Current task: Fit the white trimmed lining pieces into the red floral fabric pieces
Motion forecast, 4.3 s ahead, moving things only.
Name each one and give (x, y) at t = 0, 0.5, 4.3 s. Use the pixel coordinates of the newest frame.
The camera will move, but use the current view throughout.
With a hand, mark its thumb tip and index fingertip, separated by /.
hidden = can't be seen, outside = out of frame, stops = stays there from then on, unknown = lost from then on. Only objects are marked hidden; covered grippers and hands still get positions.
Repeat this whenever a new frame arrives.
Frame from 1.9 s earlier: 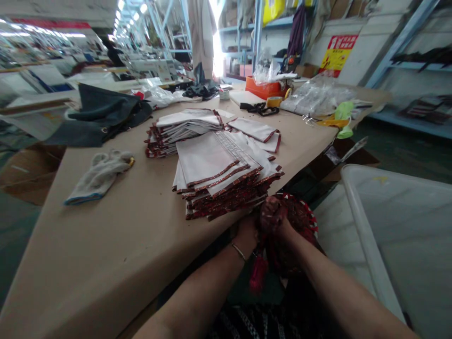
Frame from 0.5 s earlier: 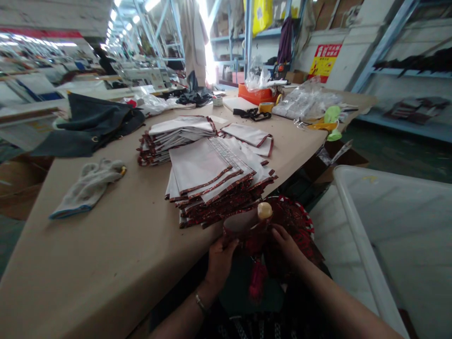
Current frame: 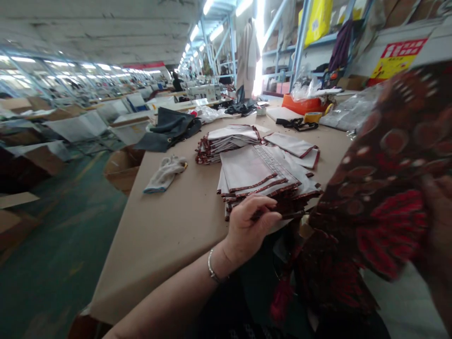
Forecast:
red floral pouch with white lining: (308, 257) (333, 275) hidden
red floral pouch with white lining: (247, 166) (246, 168) (356, 266)
left hand: (277, 212)/(275, 205) (232, 192)/(238, 189) (239, 199)/(244, 194)

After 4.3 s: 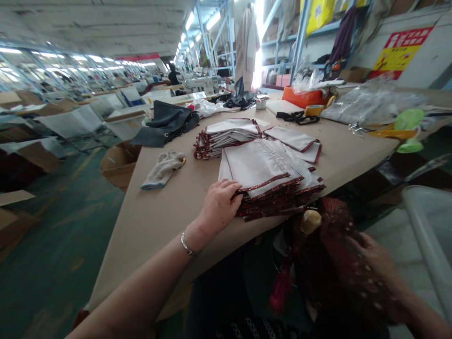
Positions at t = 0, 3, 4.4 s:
red floral pouch with white lining: (254, 166) (282, 231) hidden
left hand: (239, 194)/(244, 188) (269, 231)/(267, 236) (255, 189)/(260, 192)
right hand: (343, 234)/(343, 236) (312, 235)/(307, 233) (272, 184)/(265, 173)

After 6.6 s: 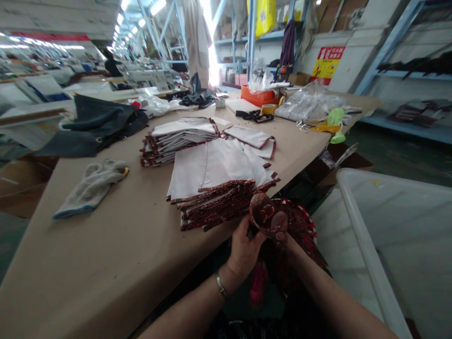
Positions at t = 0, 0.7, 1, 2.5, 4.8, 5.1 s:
red floral pouch with white lining: (268, 218) (272, 169) (323, 207) hidden hidden hidden
red floral pouch with white lining: (227, 163) (227, 163) (226, 159) (237, 201) (260, 210) (252, 236)
left hand: (263, 231)/(260, 217) (256, 198)/(267, 194) (248, 184)/(252, 180) (215, 252)/(211, 261) (239, 210)/(241, 210) (234, 237)/(236, 233)

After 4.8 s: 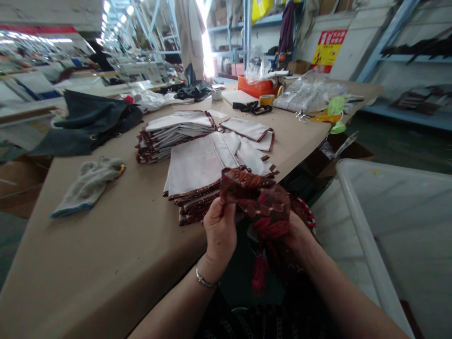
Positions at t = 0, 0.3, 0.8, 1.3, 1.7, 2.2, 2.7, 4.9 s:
red floral pouch with white lining: (258, 202) (250, 229) (271, 239) (290, 248) hidden hidden hidden hidden
red floral pouch with white lining: (196, 165) (196, 165) (196, 165) (194, 166) (186, 160) (211, 183) (252, 243) (263, 209)
left hand: (235, 203)/(238, 203) (232, 230)/(234, 226) (180, 204)/(188, 202) (171, 201)/(178, 193) (167, 192)/(176, 191) (177, 214)/(182, 215) (268, 291)/(267, 305) (251, 222)/(253, 218)
right hand: (271, 206)/(263, 205) (272, 226)/(269, 219) unknown

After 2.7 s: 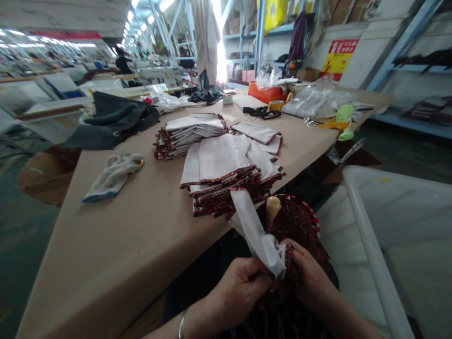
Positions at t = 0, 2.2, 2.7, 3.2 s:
red floral pouch with white lining: (260, 235) (269, 208) (304, 171) (299, 242)
left hand: (274, 277)/(273, 289) (259, 218)/(261, 215) (237, 190)/(242, 181) (202, 184)/(210, 181)
right hand: (283, 250)/(280, 261) (277, 220)/(268, 222) (290, 193)/(287, 188) (302, 221)/(303, 219)

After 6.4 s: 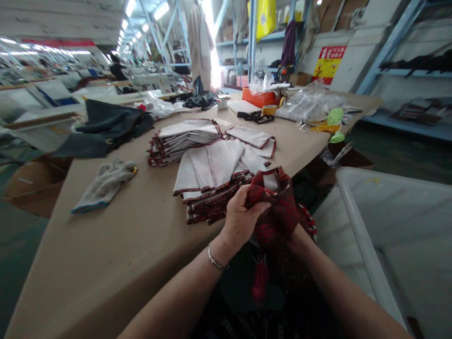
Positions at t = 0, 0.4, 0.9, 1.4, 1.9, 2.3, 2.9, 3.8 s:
red floral pouch with white lining: (274, 202) (266, 229) (264, 200) (325, 222) (290, 261) stops
red floral pouch with white lining: (225, 160) (225, 160) (225, 160) (221, 161) (222, 154) (219, 154) (209, 160) (259, 140)
left hand: (269, 211)/(265, 199) (260, 227)/(261, 221) (255, 223)/(255, 225) (215, 190)/(218, 186) (214, 171)/(222, 175) (203, 166)/(214, 168) (200, 181)/(194, 173) (225, 147)/(232, 141)

